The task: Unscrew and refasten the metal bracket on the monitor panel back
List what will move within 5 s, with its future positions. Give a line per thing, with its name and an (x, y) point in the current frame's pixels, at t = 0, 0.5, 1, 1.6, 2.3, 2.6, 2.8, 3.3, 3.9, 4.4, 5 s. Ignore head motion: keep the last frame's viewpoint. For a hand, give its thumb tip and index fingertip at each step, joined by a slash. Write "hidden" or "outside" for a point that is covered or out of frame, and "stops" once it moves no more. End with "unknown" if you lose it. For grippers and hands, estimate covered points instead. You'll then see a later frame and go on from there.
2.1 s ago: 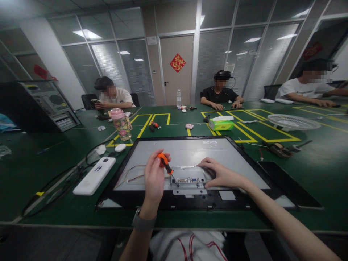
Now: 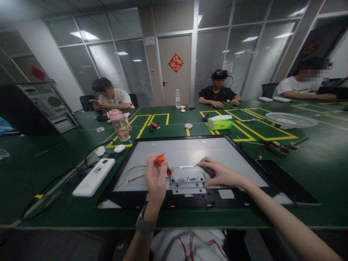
left hand: (164, 161)/(164, 155) (159, 161)/(163, 154) (160, 159)/(161, 150) (160, 160)/(161, 153) (163, 161)/(163, 156) (160, 160)/(161, 153) (157, 161)/(160, 153) (152, 162)/(159, 154) (161, 160)/(162, 154) (163, 160)/(164, 156) (156, 160)/(160, 151)

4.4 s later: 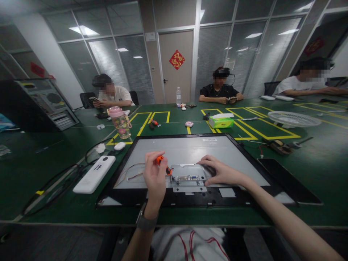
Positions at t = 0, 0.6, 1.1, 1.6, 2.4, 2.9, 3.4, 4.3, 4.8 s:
orange and black screwdriver: (167, 169) (166, 166) (167, 168) (167, 167) (166, 170) (166, 165) (164, 166) (167, 165) (172, 163)
left hand: (164, 158)/(165, 154) (156, 158)/(160, 149) (162, 158)/(163, 152) (163, 158)/(161, 151) (163, 159)/(163, 155) (155, 159)/(160, 150) (152, 158)/(157, 150) (159, 158)/(162, 150) (167, 160)/(163, 147)

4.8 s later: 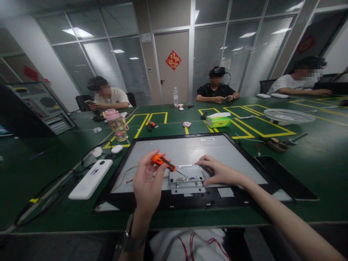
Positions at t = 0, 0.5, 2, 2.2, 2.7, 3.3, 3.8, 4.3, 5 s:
orange and black screwdriver: (169, 165) (181, 165) (197, 163) (192, 166) stops
left hand: (164, 162)/(159, 150) (179, 160)/(174, 151) (202, 163)/(203, 154) (192, 157)/(193, 152) (189, 155)/(192, 151) (189, 155)/(192, 148) (186, 153)/(193, 145) (190, 156)/(193, 149) (187, 156)/(192, 145)

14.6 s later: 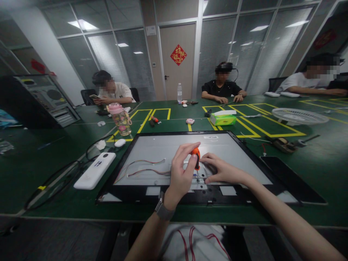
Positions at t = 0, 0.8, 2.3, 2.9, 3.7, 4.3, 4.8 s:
orange and black screwdriver: (197, 162) (195, 163) (194, 162) (161, 158) (166, 161) (170, 163) (170, 161)
left hand: (195, 155)/(200, 145) (193, 154)/(198, 145) (197, 161)/(198, 147) (159, 151)/(150, 144) (166, 155)/(158, 146) (169, 151)/(174, 146) (165, 151)/(172, 145)

